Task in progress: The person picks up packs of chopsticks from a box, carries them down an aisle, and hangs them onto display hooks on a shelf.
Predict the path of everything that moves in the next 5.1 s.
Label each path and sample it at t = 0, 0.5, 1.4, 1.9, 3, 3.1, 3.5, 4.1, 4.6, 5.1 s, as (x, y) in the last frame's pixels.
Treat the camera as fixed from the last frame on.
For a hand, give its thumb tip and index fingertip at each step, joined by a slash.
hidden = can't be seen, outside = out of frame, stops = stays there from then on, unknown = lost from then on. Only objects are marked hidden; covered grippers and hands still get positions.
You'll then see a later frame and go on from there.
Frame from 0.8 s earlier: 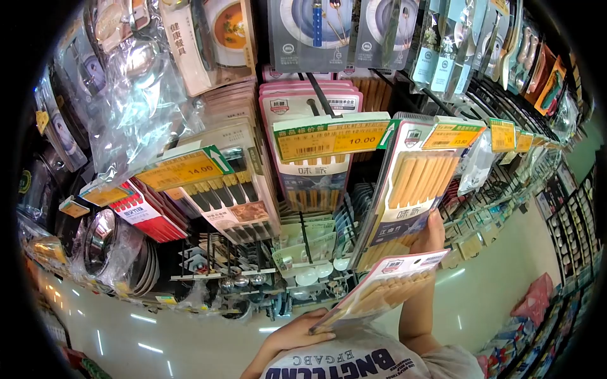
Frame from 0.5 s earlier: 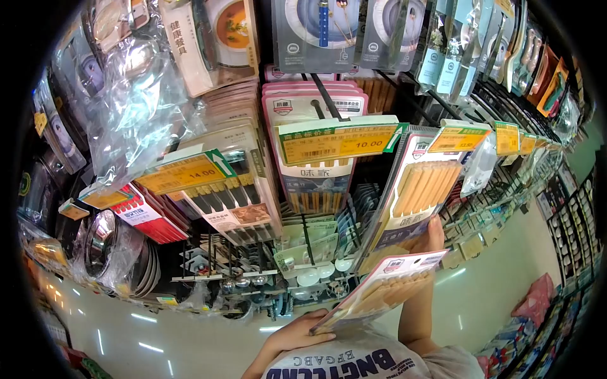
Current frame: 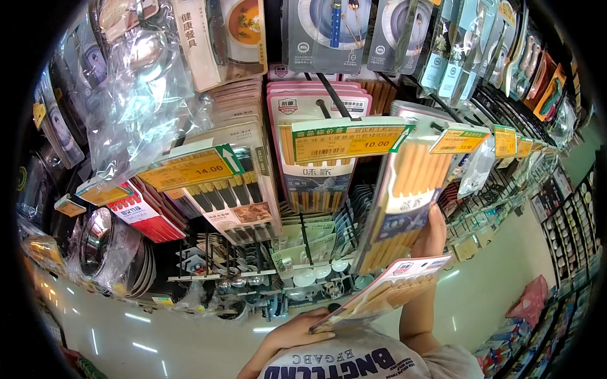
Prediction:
pack of bamboo chopsticks: (406, 196) (396, 156) (406, 153) (406, 153) hidden hidden hidden hidden hidden hidden
pink-edged pack of bamboo chopsticks: (384, 294) (347, 264) (330, 205) (314, 182) hidden hidden hidden hidden hidden hidden
left hand: (332, 338)/(336, 320) (323, 327)/(327, 305) (322, 283)/(327, 262) (305, 258)/(307, 244) (509, 303)/(505, 307) (512, 294)/(507, 300) (537, 253)/(535, 258) (553, 254)/(552, 259) (559, 242)/(557, 246) (566, 227)/(565, 230)
right hand: (439, 208)/(426, 196) (412, 205)/(426, 190) (361, 233)/(355, 208) (340, 210)/(337, 203) (523, 312)/(521, 311) (524, 303)/(522, 303) (546, 282)/(544, 281) (556, 285)/(555, 284) (565, 265)/(564, 265) (567, 247)/(566, 247)

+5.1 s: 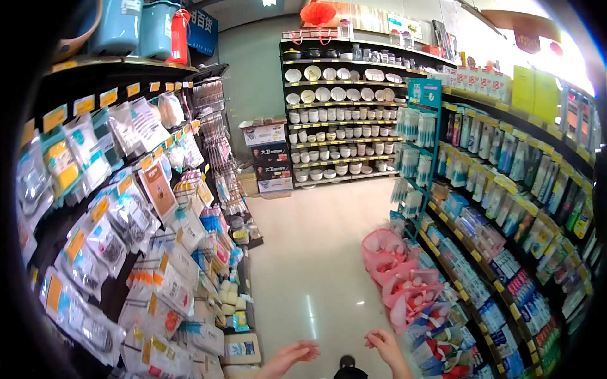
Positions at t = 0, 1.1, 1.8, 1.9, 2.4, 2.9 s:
left hand: (306, 349)/(316, 346) (258, 187)/(261, 188) (260, 158)/(261, 157) (261, 150)/(262, 150) (263, 146)/(264, 147) (264, 131)/(266, 131)
right hand: (371, 337)/(368, 337) (315, 180)/(314, 183) (292, 154)/(291, 156) (290, 143)/(289, 145) (287, 142)/(286, 144) (283, 134)/(283, 135)

